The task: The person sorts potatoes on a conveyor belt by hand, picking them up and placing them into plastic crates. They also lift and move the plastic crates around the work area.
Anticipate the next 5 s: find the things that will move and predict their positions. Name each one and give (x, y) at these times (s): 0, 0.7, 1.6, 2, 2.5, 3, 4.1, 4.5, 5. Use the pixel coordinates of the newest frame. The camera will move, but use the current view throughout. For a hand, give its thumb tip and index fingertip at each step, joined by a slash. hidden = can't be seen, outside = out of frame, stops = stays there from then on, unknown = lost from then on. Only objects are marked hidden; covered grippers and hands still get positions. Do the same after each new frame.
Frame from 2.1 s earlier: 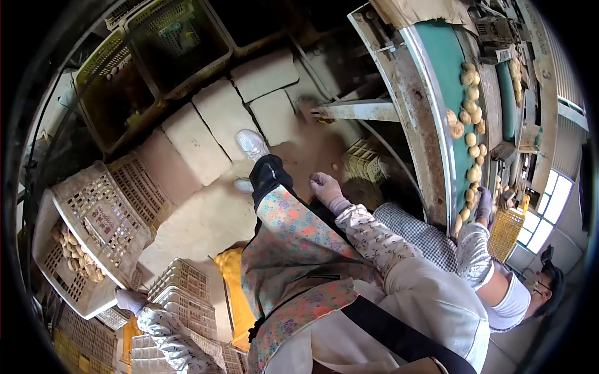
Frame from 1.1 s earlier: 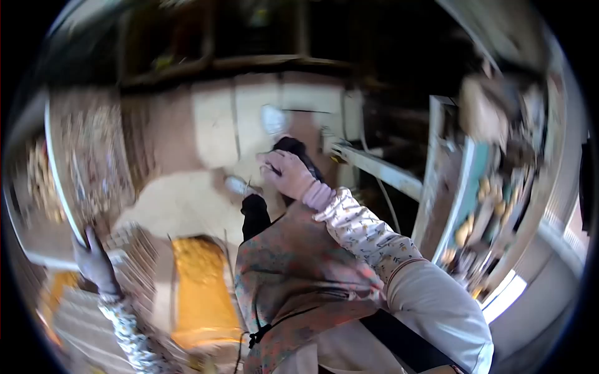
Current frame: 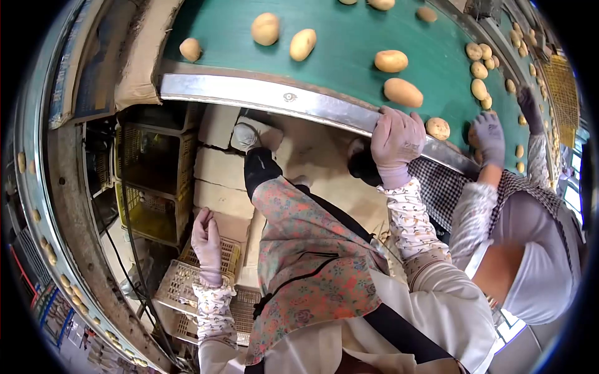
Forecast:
left hand: (211, 220)/(206, 208) (290, 208)/(288, 196) (82, 277)/(76, 273) (78, 252)/(72, 254) (72, 255)/(70, 257) (73, 258)/(72, 262) (65, 295)/(64, 294) (67, 296)/(71, 299) (66, 280)/(68, 282)
right hand: (383, 115)/(385, 109) (387, 120)/(384, 115) (305, 189)/(312, 167) (298, 83)/(325, 65) (247, 126)/(260, 94) (190, 141)/(219, 121) (38, 217)/(33, 210) unknown

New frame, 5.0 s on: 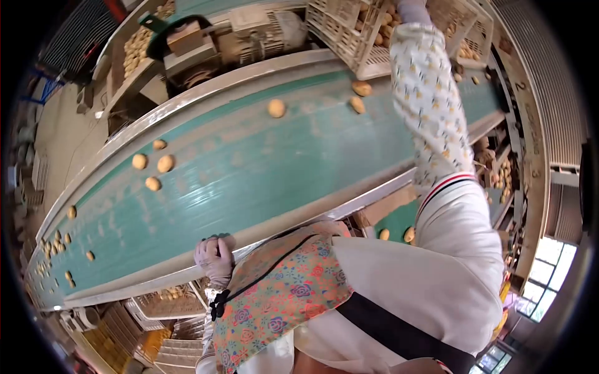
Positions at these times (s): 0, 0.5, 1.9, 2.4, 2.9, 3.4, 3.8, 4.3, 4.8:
white plastic crate of potatoes: (379, 28) (392, 29) (392, 39) stops
pale oval potato: hidden hidden (430, 72) (430, 72) (430, 72) (371, 75) (313, 120) hidden hidden
left hand: (220, 240)/(217, 242) (216, 233)/(214, 235) (224, 226)/(205, 210) (201, 214)/(193, 207) (271, 192)/(266, 169) (257, 189)/(252, 165) (239, 184)/(224, 160) (240, 160)/(227, 136) (266, 191)/(258, 161)
right hand: outside (407, 23)/(427, 15) (401, 163)/(406, 148) (327, 158)/(323, 143) (317, 161)/(317, 136) (364, 85)/(380, 67) (313, 146)/(305, 123) (382, 161)/(400, 150) (375, 100)/(385, 91)

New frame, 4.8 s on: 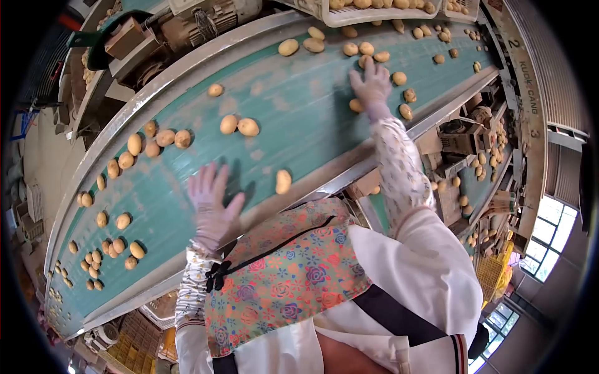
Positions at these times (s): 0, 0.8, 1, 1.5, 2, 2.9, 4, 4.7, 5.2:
oval yellow potato: (283, 181) (257, 203) (208, 210) hidden hidden hidden hidden hidden hidden
knobby round potato: hidden (364, 50) (364, 50) (364, 50) (364, 50) (364, 50) (364, 50) (364, 50) (273, 145)
pear-shaped potato: hidden hidden hidden hidden hidden (298, 79) (298, 79) (204, 97) hidden
left hand: (241, 197)/(227, 168) (268, 209)/(266, 181) (219, 212)/(203, 193) (228, 178)/(213, 157) (310, 282)/(319, 252) (330, 224)/(323, 189) (237, 178)/(219, 156) (248, 179)/(247, 163) (254, 167)/(242, 144)
right hand: (353, 72)/(365, 60) (276, 164)/(268, 134) (349, 131)/(357, 110) (207, 121)/(197, 101) (303, 141)/(292, 123) (310, 139)/(298, 123) (405, 128)/(425, 114) (217, 118)/(209, 110) (392, 119)/(407, 108)

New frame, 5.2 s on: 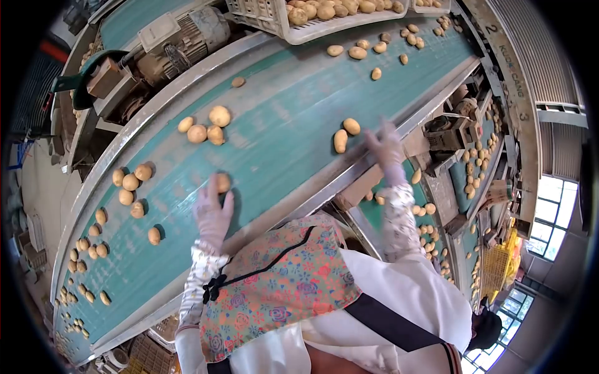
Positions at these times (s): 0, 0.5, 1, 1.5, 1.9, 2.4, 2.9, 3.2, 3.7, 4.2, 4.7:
knobby round potato: (222, 182) (105, 268) (105, 268) (105, 268) (105, 268) (105, 268) (105, 268) (105, 268) (105, 268) hidden hidden
lumpy tan potato: (216, 135) (216, 135) (169, 188) (200, 203) (213, 176) (128, 272) hidden hidden hidden hidden hidden
oblong yellow potato: hidden hidden hidden hidden hidden hidden (294, 78) (294, 78) (271, 73) (370, 145) (363, 215)
left hand: (229, 195)/(214, 174) (172, 222)/(162, 213) (184, 196)/(175, 176) (213, 214)/(202, 194) (233, 192)/(216, 166) (155, 259)/(147, 250) (147, 305)/(134, 314) (155, 258)/(137, 255) (155, 233)/(139, 226) (187, 217)/(175, 206) (216, 240)/(218, 246)
right hand: (364, 130)/(379, 116) (332, 62)/(340, 50) (345, 143)/(346, 130) (283, 105)/(285, 94) (274, 91)/(275, 75) (335, 68)/(341, 61) (254, 165)/(247, 153) (362, 160)/(360, 144) (274, 87)/(275, 65) (367, 148)/(368, 134) (374, 209)/(378, 199)

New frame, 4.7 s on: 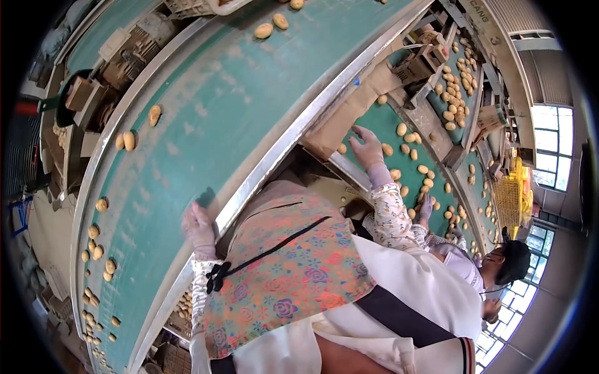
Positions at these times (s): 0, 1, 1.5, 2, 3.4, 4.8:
white plastic crate of potatoes: (211, 6) (211, 6) (211, 6) (211, 6) (211, 6) outside
oval yellow potato: (264, 31) (210, 89) (229, 41) (219, 37) hidden hidden
large blemished potato: hidden (212, 20) (212, 20) (212, 20) (212, 20) (178, 360)
left hand: (196, 206)/(200, 213) (184, 207)/(190, 216) (179, 199)/(185, 202) (194, 165)/(194, 164) (167, 211)/(155, 206) (173, 299)/(164, 309)
right hand: (350, 138)/(352, 128) (211, 101)/(206, 86) (238, 42)/(214, 33) (332, 90)/(318, 70) (218, 40)/(217, 25) unknown

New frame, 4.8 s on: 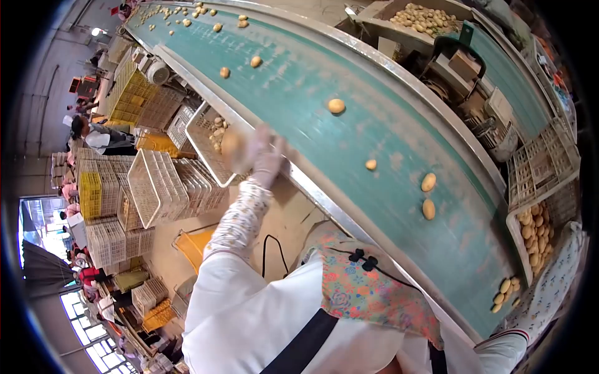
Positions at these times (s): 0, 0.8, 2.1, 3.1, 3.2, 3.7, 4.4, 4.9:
white plastic crate of potatoes: (545, 206) (532, 222) (540, 208) stops
large round potato: hidden hidden (477, 200) (477, 200) (396, 122) (353, 107) hidden hidden
left hand: (280, 139)/(268, 126) (401, 191)/(412, 172) (433, 215)/(452, 196) (421, 158)/(430, 151) (397, 141)/(409, 132) (313, 94)/(304, 84) (375, 112)/(373, 96) (422, 200)/(433, 176)

